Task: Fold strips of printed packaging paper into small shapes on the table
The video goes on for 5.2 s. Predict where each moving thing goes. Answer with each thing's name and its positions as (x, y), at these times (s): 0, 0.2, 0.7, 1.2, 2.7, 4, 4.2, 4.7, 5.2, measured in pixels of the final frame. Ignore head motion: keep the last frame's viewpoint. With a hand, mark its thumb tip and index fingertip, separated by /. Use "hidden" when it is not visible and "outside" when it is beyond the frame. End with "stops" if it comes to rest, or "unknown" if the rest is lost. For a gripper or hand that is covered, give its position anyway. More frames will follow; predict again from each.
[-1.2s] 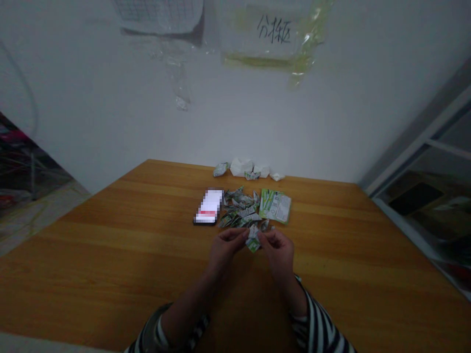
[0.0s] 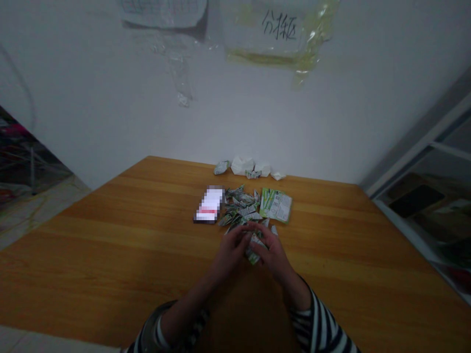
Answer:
small folded green-and-white printed paper: (254, 249) (250, 253) (256, 241) (255, 242) (254, 245) (248, 239) (250, 236) (255, 237) (250, 244)
left hand: (254, 236)/(256, 235) (254, 235)/(251, 245) (256, 241)/(257, 229) (254, 233)/(251, 229) (242, 243)/(248, 247) (246, 245)/(250, 237) (246, 237)/(253, 232) (251, 239)/(258, 232) (251, 237)/(251, 232)
right hand: (249, 242)/(247, 225) (249, 246)/(246, 226) (260, 232)/(256, 222) (258, 236)/(254, 232) (259, 244)/(259, 252) (249, 246)/(243, 230) (257, 240)/(250, 226) (255, 234)/(257, 226) (250, 239)/(253, 237)

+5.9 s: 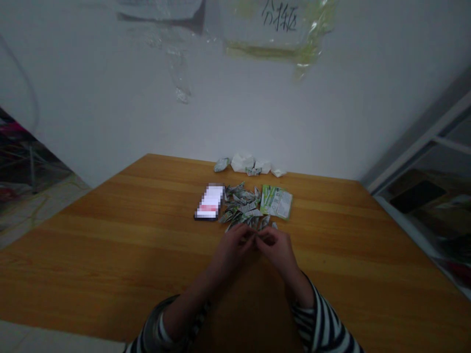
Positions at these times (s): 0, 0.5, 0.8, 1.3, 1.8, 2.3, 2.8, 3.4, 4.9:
left hand: (254, 238)/(257, 238) (252, 237)/(256, 236) (254, 240)/(258, 237) (253, 237)/(255, 237) (245, 228)/(251, 229) (256, 241)/(252, 234) (254, 244)/(253, 238) (258, 239)/(247, 236) (253, 236)/(250, 236)
right hand: (255, 239)/(255, 240) (254, 237)/(253, 236) (256, 239)/(255, 239) (256, 235)/(257, 237) (263, 228)/(264, 230) (265, 227)/(264, 228) (255, 248)/(251, 235) (262, 234)/(258, 235) (263, 235)/(263, 237)

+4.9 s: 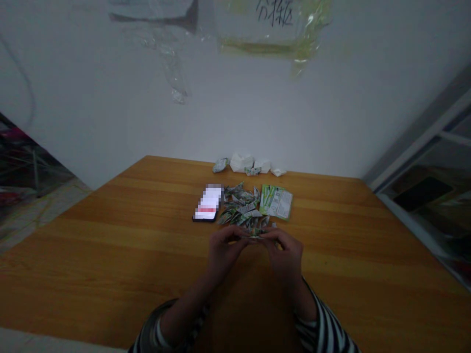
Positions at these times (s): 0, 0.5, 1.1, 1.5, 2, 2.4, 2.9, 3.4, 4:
small folded green-and-white printed paper: (254, 237) (256, 232) (250, 242) (244, 212) (249, 216) hidden hidden hidden hidden
printed packaging sheet with green edge: (276, 201) (276, 201) (276, 201) (276, 201) (274, 202) (248, 224) (245, 232) (256, 223) (253, 228)
left hand: (252, 239)/(249, 239) (254, 234)/(248, 223) (255, 242)/(253, 234) (234, 229)/(238, 212) (239, 228)/(242, 214) (234, 218)/(247, 216) (243, 230)/(244, 215) (244, 228)/(251, 220) (242, 226)/(249, 224)
right hand: (261, 237)/(262, 239) (262, 234)/(267, 229) (255, 237)/(252, 222) (278, 222)/(277, 208) (286, 218)/(277, 213) (270, 232)/(261, 232) (255, 243)/(252, 237) (269, 226)/(268, 239) (262, 230)/(261, 239)

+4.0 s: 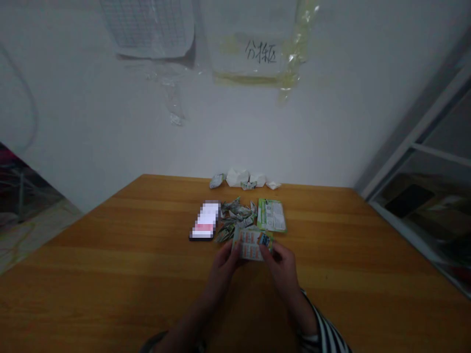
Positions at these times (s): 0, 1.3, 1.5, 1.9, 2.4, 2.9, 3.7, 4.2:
printed packaging sheet with green edge: (252, 244) (253, 246) (253, 247) (250, 246) (248, 246) (249, 246) (248, 245) (241, 244)
left hand: (241, 244)/(247, 240) (242, 244)/(246, 241) (241, 244)/(243, 238) (238, 245)/(241, 239) (238, 244)/(240, 239) (237, 244)/(240, 240) (247, 250)/(241, 238) (237, 240)/(236, 235)
right hand: (261, 247)/(260, 255) (261, 250)/(255, 249) (262, 250)/(256, 248) (263, 247)/(271, 254) (262, 247)/(266, 238) (257, 249)/(258, 243) (255, 249)/(254, 242) unknown

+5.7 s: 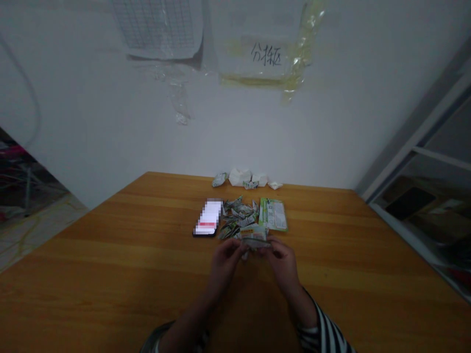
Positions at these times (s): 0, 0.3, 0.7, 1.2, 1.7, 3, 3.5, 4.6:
printed packaging sheet with green edge: (255, 239) (255, 239) (256, 239) (257, 240) (258, 242) (255, 243) (263, 263) (249, 258)
left hand: (249, 245)/(247, 252) (246, 242)/(249, 231) (250, 244)/(244, 227) (249, 243)/(250, 239) (250, 247)/(246, 253) (248, 243)/(240, 239) (258, 254)/(259, 252) (248, 246)/(245, 259)
right hand: (261, 248)/(259, 254) (262, 244)/(261, 256) (263, 243)/(262, 257) (265, 242)/(264, 251) (266, 243)/(264, 250) (262, 246)/(262, 251) (260, 249)/(259, 250) (255, 249)/(260, 266)

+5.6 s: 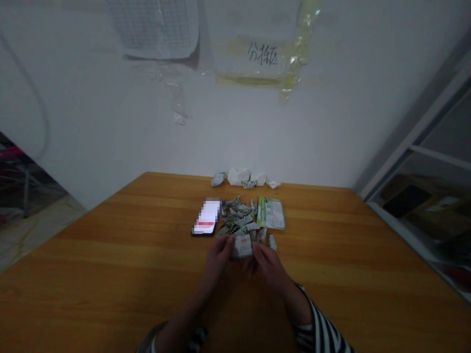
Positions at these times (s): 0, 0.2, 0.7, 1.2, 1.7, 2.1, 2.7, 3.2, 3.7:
printed packaging sheet with green edge: (242, 246) (245, 254) (255, 260) (252, 255) stops
left hand: (238, 237)/(238, 246) (242, 240)/(241, 251) (252, 248)/(251, 254) (249, 246)/(246, 255) (247, 245)/(244, 254) (246, 243)/(242, 253) (247, 244)/(243, 253) (248, 246)/(242, 245) (247, 244)/(250, 248)
right hand: (253, 246)/(241, 251) (252, 262)/(248, 236) (253, 252)/(256, 258) (254, 246)/(255, 246) (257, 243)/(255, 250) (256, 243)/(256, 252) (256, 245)/(256, 254) stops

